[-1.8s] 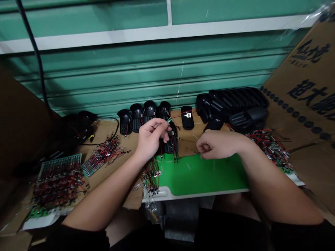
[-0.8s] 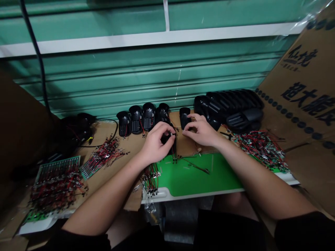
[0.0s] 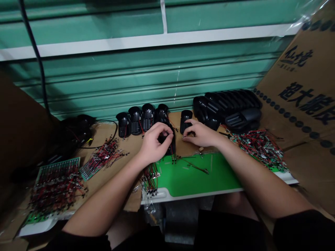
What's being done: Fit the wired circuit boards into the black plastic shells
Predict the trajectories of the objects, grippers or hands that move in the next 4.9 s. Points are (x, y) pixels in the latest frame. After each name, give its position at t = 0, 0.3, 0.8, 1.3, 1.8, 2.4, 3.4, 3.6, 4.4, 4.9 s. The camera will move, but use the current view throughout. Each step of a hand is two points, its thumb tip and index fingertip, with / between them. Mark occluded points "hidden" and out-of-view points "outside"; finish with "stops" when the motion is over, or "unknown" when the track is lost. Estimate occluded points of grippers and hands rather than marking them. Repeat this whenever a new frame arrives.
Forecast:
black plastic shell: (186, 121) (185, 117) (167, 125) (163, 127) (167, 131) (171, 133) stops
small wired circuit board: (172, 136) (168, 131) (176, 131) (186, 132) (188, 136) (182, 132) stops
left hand: (172, 135)/(171, 135) (169, 129)/(167, 128) (173, 128)/(171, 127) (172, 130)/(167, 127) (178, 135)/(170, 129) (181, 139)/(176, 130) (183, 141)/(178, 130) (183, 140)/(178, 130) (185, 142)/(178, 132) (183, 139)/(178, 130)
right hand: (183, 139)/(183, 139) (183, 137)/(183, 137) (176, 154)/(174, 154) (184, 135)/(186, 130) (187, 141)/(186, 134) (181, 137)/(181, 131) (179, 133)/(181, 130) (178, 133)/(181, 130) (177, 133)/(181, 133) (177, 133)/(183, 129)

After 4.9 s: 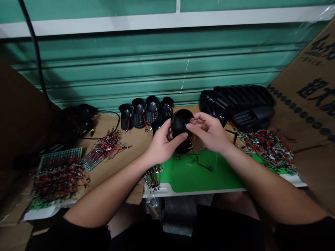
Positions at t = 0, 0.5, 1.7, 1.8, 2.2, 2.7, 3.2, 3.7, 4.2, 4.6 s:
black plastic shell: (182, 130) (183, 129) (191, 119) (191, 119) (188, 114) (182, 109) stops
black plastic shell: hidden hidden hidden hidden hidden (219, 100) (214, 99) (215, 97) (170, 117) (158, 112)
small wired circuit board: (187, 127) (187, 128) (194, 121) (194, 120) hidden hidden hidden hidden hidden hidden
left hand: (191, 135)/(184, 124) (190, 135)/(184, 127) (175, 127)/(171, 120) (176, 129)/(172, 122) (176, 129)/(173, 123) (176, 129)/(174, 125) (177, 129)/(174, 124) (177, 129)/(173, 125) (180, 119)/(176, 127) (165, 111)/(164, 119)
right hand: (184, 127)/(189, 124) (182, 132)/(188, 130) (194, 117)/(195, 121) (194, 117)/(194, 121) (186, 123)/(191, 116) (185, 121)/(181, 115) (209, 105)/(213, 94) (219, 101)/(221, 101) (181, 139)/(183, 125) (211, 171)/(212, 167)

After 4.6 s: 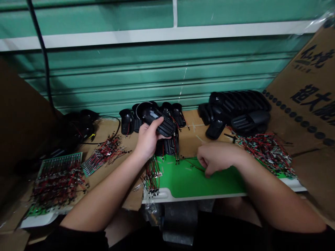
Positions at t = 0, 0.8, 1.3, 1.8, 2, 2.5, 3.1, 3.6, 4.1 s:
black plastic shell: (157, 119) (165, 131) (160, 130) (166, 134) (166, 133) (174, 133) (175, 137) (177, 138) (178, 137)
small wired circuit board: (198, 167) (183, 130) (178, 133) (181, 140) (181, 141) (184, 130) (181, 132) stops
left hand: (164, 117)/(164, 124) (182, 132)/(176, 129) (176, 133)/(173, 127) (183, 140)/(177, 134) (184, 139)/(178, 136) (178, 127)/(177, 129) (184, 132)/(180, 130) (182, 133)/(180, 127) (181, 133)/(181, 131)
right hand: (211, 175)/(211, 172) (182, 132)/(185, 130) (183, 139)/(180, 137) (184, 143)/(180, 137) (182, 144)/(179, 140) (186, 133)/(183, 131) (184, 135)/(180, 135) (179, 137)/(183, 139) (178, 138)/(184, 141)

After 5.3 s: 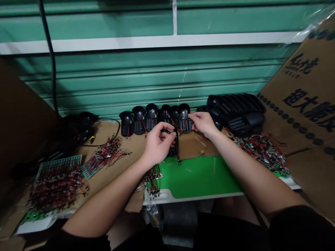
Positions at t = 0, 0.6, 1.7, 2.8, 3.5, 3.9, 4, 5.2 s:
black plastic shell: (184, 119) (175, 115) (181, 112) stops
black plastic shell: hidden (216, 105) (220, 103) (195, 143) (199, 147) stops
small wired circuit board: (188, 120) (179, 119) hidden hidden hidden hidden hidden hidden
strip of wired circuit boards: (152, 179) (152, 179) (152, 179) (152, 175) (177, 121) (182, 128) (182, 128) (162, 116)
left hand: (178, 133)/(173, 130) (178, 134)/(174, 131) (177, 134)/(174, 133) (147, 166)/(146, 163) (172, 128)/(166, 122) (179, 133)/(172, 127) (180, 133)/(173, 127) (162, 119)/(153, 120)
right hand: (187, 115)/(187, 119) (182, 123)/(179, 118) (224, 109)/(228, 106) (205, 150)/(196, 144) (182, 143)/(179, 136) (180, 139)/(181, 140) (180, 139)/(180, 143) (185, 134)/(191, 144)

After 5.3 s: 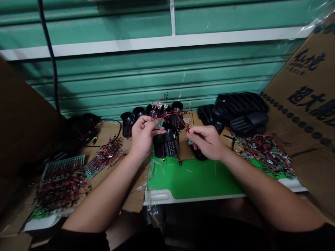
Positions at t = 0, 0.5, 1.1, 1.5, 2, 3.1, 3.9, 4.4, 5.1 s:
strip of wired circuit boards: (160, 117) (160, 121) (164, 126) (164, 125) (163, 124) (167, 186) stops
small wired circuit board: hidden hidden hidden hidden hidden (196, 128) (181, 138) (181, 136) (183, 140)
small wired circuit board: hidden hidden hidden hidden hidden (195, 127) (179, 136) (179, 135) (180, 139)
left hand: (160, 120)/(151, 121) (164, 120)/(150, 125) (169, 123)/(157, 126) (168, 123)/(158, 125) (169, 122)/(159, 124) (163, 188)/(167, 182) (183, 143)/(179, 142) (178, 141)/(177, 140) (182, 144)/(177, 143)
right hand: (186, 134)/(192, 144) (189, 134)/(195, 145) (184, 144)/(189, 150) (186, 139)/(188, 145) (183, 149)/(185, 154) (194, 123)/(196, 125) (180, 134)/(185, 138) (182, 136)/(183, 138) (183, 140)/(184, 144)

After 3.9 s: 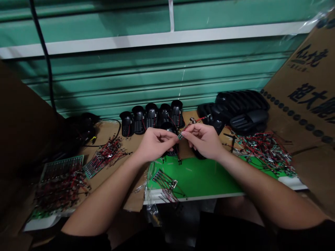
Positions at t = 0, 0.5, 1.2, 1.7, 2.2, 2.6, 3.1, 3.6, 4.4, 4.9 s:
black plastic shell: (198, 151) (198, 151) (198, 151) (198, 151) (198, 151) (198, 151) (198, 151) (199, 141) (172, 137) (170, 138)
small wired circuit board: (181, 137) (181, 135) (183, 139) (186, 138) (187, 134) (200, 122) (193, 128) (194, 125) (186, 128) (179, 134)
small wired circuit board: (179, 135) (179, 134) (180, 138) (178, 133) (172, 124) (208, 166) (202, 186) stops
left hand: (183, 142)/(179, 141) (178, 140)/(177, 139) (182, 143)/(177, 142) (179, 138)/(176, 140) (173, 126)/(171, 128) (187, 158)/(190, 159) (188, 161)/(187, 160) (183, 140)/(181, 135) (179, 131)/(179, 133) (182, 135)/(178, 132)
right hand: (180, 133)/(185, 137) (182, 135)/(183, 137) (183, 139)/(184, 143) (185, 136)/(186, 139) (188, 146)/(193, 146) (200, 126)/(200, 121) (195, 129)/(192, 131) (195, 126)/(192, 127) (187, 130)/(184, 128) (183, 137)/(179, 137)

